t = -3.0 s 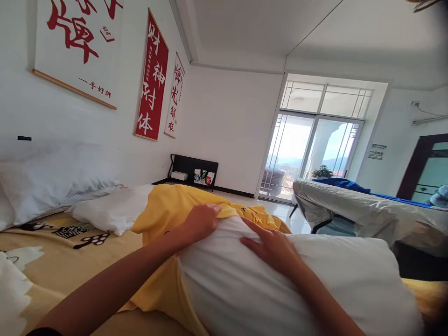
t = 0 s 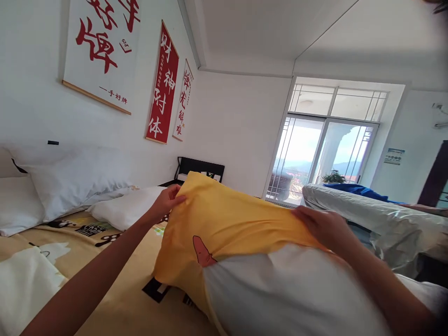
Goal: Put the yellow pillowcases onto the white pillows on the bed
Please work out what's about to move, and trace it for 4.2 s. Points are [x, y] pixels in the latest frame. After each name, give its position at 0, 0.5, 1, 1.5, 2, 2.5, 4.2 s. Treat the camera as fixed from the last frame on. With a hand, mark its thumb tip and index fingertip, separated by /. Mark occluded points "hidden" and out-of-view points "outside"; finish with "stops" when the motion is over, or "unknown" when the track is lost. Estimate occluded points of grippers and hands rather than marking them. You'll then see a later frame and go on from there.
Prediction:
white pillow: [294, 294] [285, 294] [289, 291] [283, 281] [286, 276] [224, 262] [230, 268]
yellow cartoon pillowcase: [221, 224] [226, 226] [214, 228] [205, 226] [201, 239] [152, 262] [152, 260]
left hand: [188, 195]/[183, 194] [186, 191]/[182, 193] [181, 221]/[183, 213] [174, 221]/[177, 221] [192, 227]/[189, 234] [146, 220]/[144, 218] [197, 244]/[192, 249]
right hand: [292, 209]/[291, 215] [293, 216]/[292, 224] [288, 224]/[290, 234] [291, 225]/[289, 228] [285, 234]/[290, 236] [237, 292]/[231, 264] [267, 251]/[267, 258]

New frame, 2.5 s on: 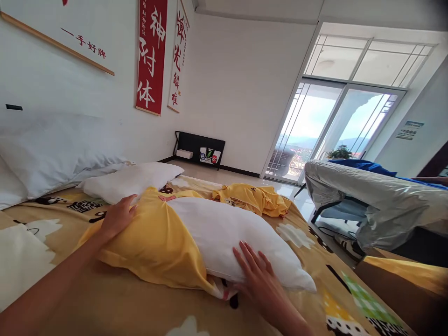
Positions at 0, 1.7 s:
left hand: [140, 198]/[138, 196] [196, 221]/[191, 226]
right hand: [237, 266]/[231, 241] [270, 227]/[268, 234]

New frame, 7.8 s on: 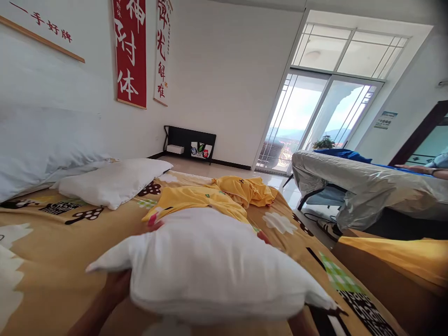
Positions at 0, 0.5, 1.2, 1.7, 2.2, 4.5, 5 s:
white pillow: hidden [211, 177] [197, 240] [206, 257] [205, 267] [193, 240] [195, 248]

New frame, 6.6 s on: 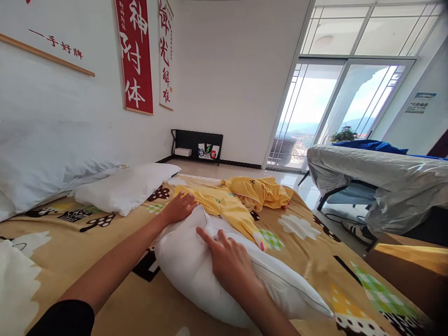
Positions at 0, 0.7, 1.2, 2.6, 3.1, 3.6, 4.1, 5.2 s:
white pillow: [224, 269] [221, 261] [217, 247] [279, 252] [283, 258] [277, 260] [266, 245] [251, 223]
yellow cartoon pillowcase: [214, 205] [216, 203] [209, 197] [222, 181] [226, 184] [221, 186] [225, 186] [207, 186]
left hand: [194, 208]/[196, 204] [191, 200]/[192, 198] [188, 191]/[184, 196] [266, 208]/[264, 208] [228, 203]/[230, 203] [221, 195]/[223, 193] [213, 180]/[214, 179] [182, 214]/[185, 211]
right hand: [220, 251]/[198, 229] [211, 248]/[190, 228] [204, 220]/[191, 214] [243, 244]/[245, 237] [245, 240]/[244, 219] [240, 242]/[237, 221] [219, 227]/[226, 201] [208, 205]/[207, 203]

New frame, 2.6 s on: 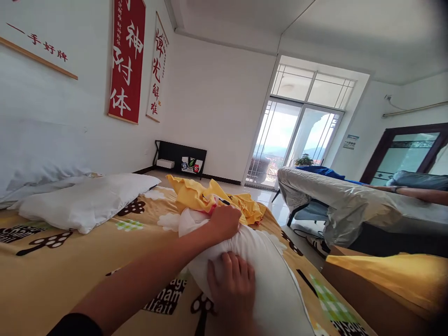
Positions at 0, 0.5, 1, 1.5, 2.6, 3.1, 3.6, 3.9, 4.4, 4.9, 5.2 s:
white pillow: [245, 266] [248, 271] [243, 274] [236, 259] [224, 238] [241, 258] [223, 287] [234, 273] [222, 280] [207, 304] [196, 312]
yellow cartoon pillowcase: [199, 196] [203, 199] [199, 201] [202, 200] [185, 199] [175, 201] [171, 223] [177, 214] [172, 225] [164, 232] [165, 228]
left hand: [238, 223]/[236, 223] [203, 217]/[205, 218] [198, 209]/[200, 208] [192, 195]/[193, 193] [156, 229]/[160, 226] [166, 220]/[175, 216] [153, 258]/[159, 251] [175, 238]/[180, 242] [152, 272]/[159, 275] [173, 278]/[176, 280] [180, 248]/[186, 239]
right hand: [214, 259]/[217, 252] [216, 255]/[217, 234] [211, 258]/[210, 236] [192, 243]/[202, 216] [184, 220]/[183, 218] [184, 221]/[183, 223] [180, 326]/[169, 297] [187, 285]/[178, 265] [161, 314]/[154, 297] [182, 333]/[183, 300] outside/[165, 326]

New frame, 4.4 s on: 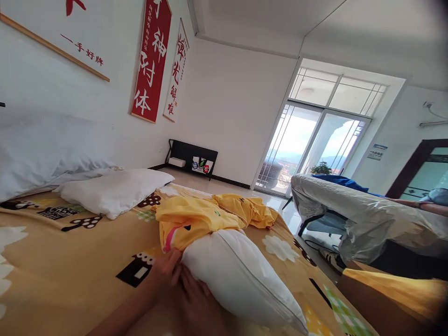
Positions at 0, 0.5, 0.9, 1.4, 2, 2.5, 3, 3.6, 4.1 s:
white pillow: [238, 275] [229, 292] [218, 298] [212, 295] [206, 264] [178, 271] [186, 280] [195, 277] [193, 269]
yellow cartoon pillowcase: [193, 219] [191, 224] [185, 222] [191, 222] [243, 199] [217, 195] [212, 196] [222, 197] [218, 194]
left hand: [175, 260]/[181, 263] [200, 264]/[203, 266] [199, 242]/[204, 234] [215, 242]/[210, 245] [193, 227]/[190, 215] [172, 209]/[179, 206] [168, 237]/[171, 237] [188, 226]/[189, 226] [181, 224]/[185, 226]
right hand: [182, 298]/[176, 282] [207, 313]/[207, 286] outside/[191, 305] [250, 289]/[244, 275] [168, 269]/[162, 259] [152, 264]/[161, 253] [194, 243]/[195, 248] [196, 238]/[205, 240] [196, 227]/[194, 231]

